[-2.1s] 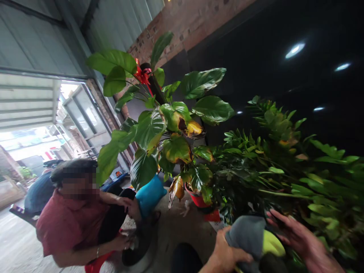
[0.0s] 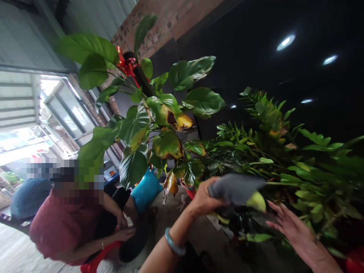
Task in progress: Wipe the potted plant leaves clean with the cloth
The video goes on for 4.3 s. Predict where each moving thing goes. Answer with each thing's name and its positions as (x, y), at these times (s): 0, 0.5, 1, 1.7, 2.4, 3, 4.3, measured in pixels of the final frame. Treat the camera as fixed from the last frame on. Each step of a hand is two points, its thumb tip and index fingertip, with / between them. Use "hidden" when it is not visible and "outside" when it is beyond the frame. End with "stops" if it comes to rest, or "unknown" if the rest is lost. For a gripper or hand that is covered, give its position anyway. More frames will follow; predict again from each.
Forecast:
gray and yellow cloth: (238, 193) (230, 184) (235, 196) (198, 178) (238, 224) (240, 200) (224, 187)
left hand: (232, 208)/(227, 186) (224, 195)/(221, 177) (222, 208)/(219, 188) (205, 189)/(198, 184) (236, 236)/(231, 214) (234, 216)/(229, 193) (220, 204)/(215, 189)
right hand: (280, 204)/(266, 204) (277, 204)/(263, 203) (277, 204)/(264, 208) (272, 206)/(261, 204) (273, 207)/(262, 206) (279, 206)/(267, 205) (268, 206)/(258, 205)

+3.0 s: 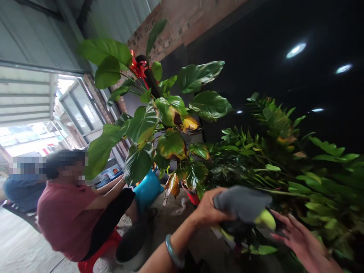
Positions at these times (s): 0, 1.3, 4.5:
gray and yellow cloth: (245, 206) (227, 191) (264, 202)
left hand: (238, 222)/(233, 198) (223, 209)/(219, 193) (263, 221)/(251, 195)
right hand: (287, 216)/(274, 215) (274, 215)/(263, 214) unknown

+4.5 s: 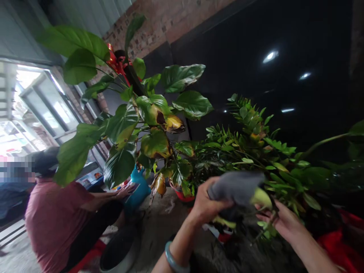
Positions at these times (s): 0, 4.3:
gray and yellow cloth: (238, 192) (218, 178)
left hand: (236, 208)/(228, 187) (215, 194)/(210, 186)

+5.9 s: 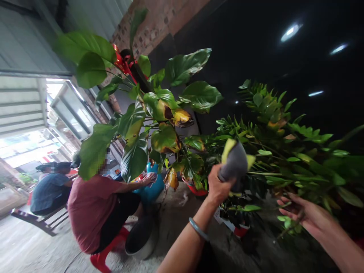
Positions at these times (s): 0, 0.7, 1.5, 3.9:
gray and yellow cloth: (235, 165) (239, 218) (211, 174) (233, 155)
left hand: (234, 183)/(228, 171) (227, 214)/(225, 202) (215, 191)/(209, 182) (228, 168)/(221, 156)

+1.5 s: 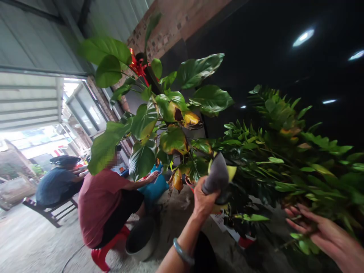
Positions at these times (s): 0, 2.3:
gray and yellow cloth: (218, 178) (243, 161)
left hand: (222, 196)/(216, 186) (238, 173)/(230, 160)
right hand: (294, 213)/(299, 205) (283, 195)/(289, 191)

